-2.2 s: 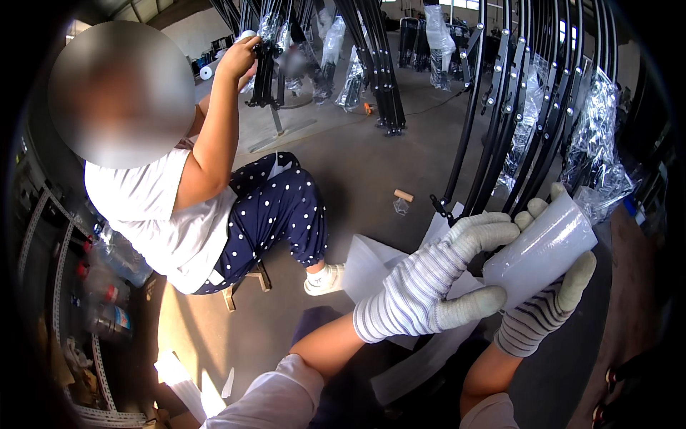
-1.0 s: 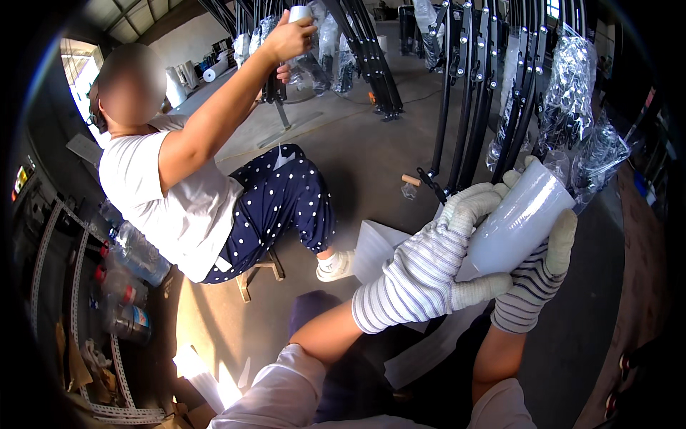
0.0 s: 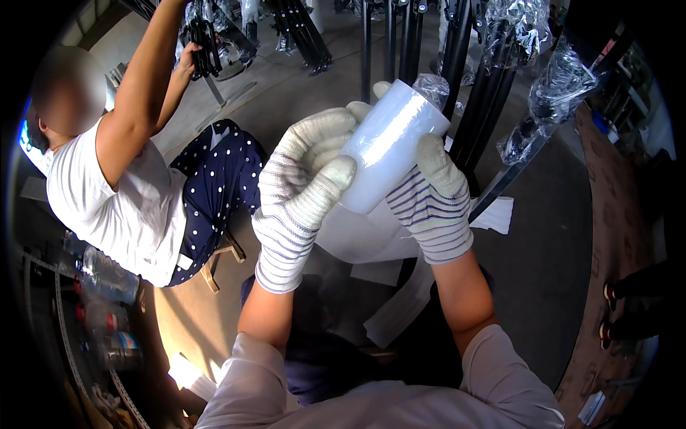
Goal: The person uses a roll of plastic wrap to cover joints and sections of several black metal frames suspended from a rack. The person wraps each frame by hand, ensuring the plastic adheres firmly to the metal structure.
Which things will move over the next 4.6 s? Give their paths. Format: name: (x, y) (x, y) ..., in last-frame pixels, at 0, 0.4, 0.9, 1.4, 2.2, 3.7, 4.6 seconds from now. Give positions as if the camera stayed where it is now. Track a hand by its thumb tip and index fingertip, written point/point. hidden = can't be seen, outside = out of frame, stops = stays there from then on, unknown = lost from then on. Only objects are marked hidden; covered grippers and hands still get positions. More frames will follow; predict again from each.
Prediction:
roll of plastic wrap: (388, 147) (375, 153) (341, 189) (356, 173) (357, 179) (377, 211) (396, 203)
left hand: (354, 165)/(340, 119) (338, 170)/(331, 160) (320, 181)/(302, 135) (339, 208)/(318, 168) (303, 145)/(302, 144) (299, 158)/(296, 152) (321, 160)/(318, 146)
right hand: (434, 138)/(379, 92) (396, 171)/(366, 103) (357, 181)/(338, 136) (378, 163)/(356, 120) (384, 165)/(364, 128) (423, 209)/(363, 155) (451, 198)/(378, 141)

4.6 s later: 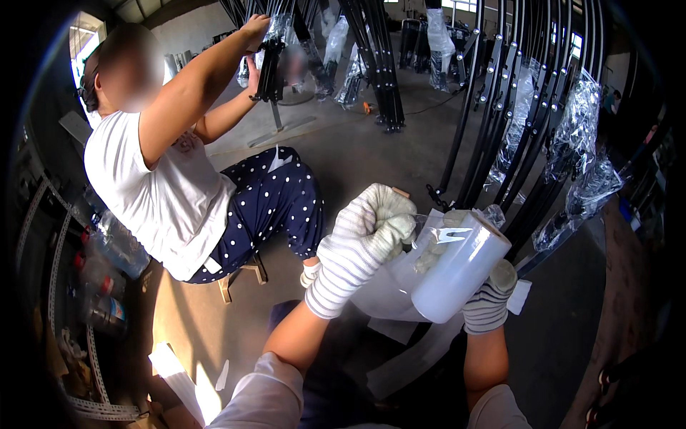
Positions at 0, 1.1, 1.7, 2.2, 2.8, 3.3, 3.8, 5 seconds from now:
roll of plastic wrap: (461, 267) (560, 266) (546, 267) (536, 292) (544, 290) (537, 282) (539, 280) (532, 271)
black folding metal frame with wrapped joint: (560, 175) (560, 175) (557, 167) (554, 156) (553, 172) (540, 163) (537, 161) (534, 162)
left hand: (411, 221)/(408, 208) (494, 228)/(535, 179) (547, 194)/(545, 163) (565, 158)/(542, 125) (569, 168)/(557, 129) (494, 202)/(470, 169) (514, 166)/(506, 163) (472, 240)/(463, 226)
right hand: (504, 269)/(454, 216) (565, 304)/(565, 211) (584, 288)/(552, 209) (569, 314)/(529, 248) (578, 301)/(542, 230) (570, 258)/(540, 215) (579, 273)/(562, 227) (576, 276)/(549, 224)

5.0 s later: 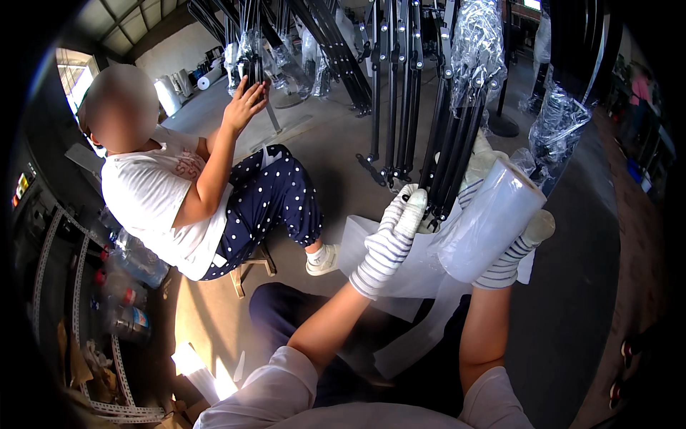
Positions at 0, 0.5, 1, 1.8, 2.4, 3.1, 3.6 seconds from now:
roll of plastic wrap: (490, 220) (494, 220) (496, 221) (495, 222) (476, 226) (497, 224) (492, 225)
black folding metal frame with wrapped joint: (466, 107) (469, 108) (471, 107) (470, 109) (468, 104) (486, 110) (483, 105)
left hand: (419, 196)/(418, 186) (419, 199)/(419, 196) (420, 204)/(424, 217) (423, 198)/(431, 222) (453, 137)/(437, 89) (484, 115)/(452, 67) (504, 95)/(465, 52)
right hand: (547, 221)/(501, 167) (556, 224)/(507, 167) (553, 222)/(504, 168) (552, 226)/(494, 165) (530, 225)/(466, 167) (555, 229)/(480, 176) (548, 232)/(474, 175)

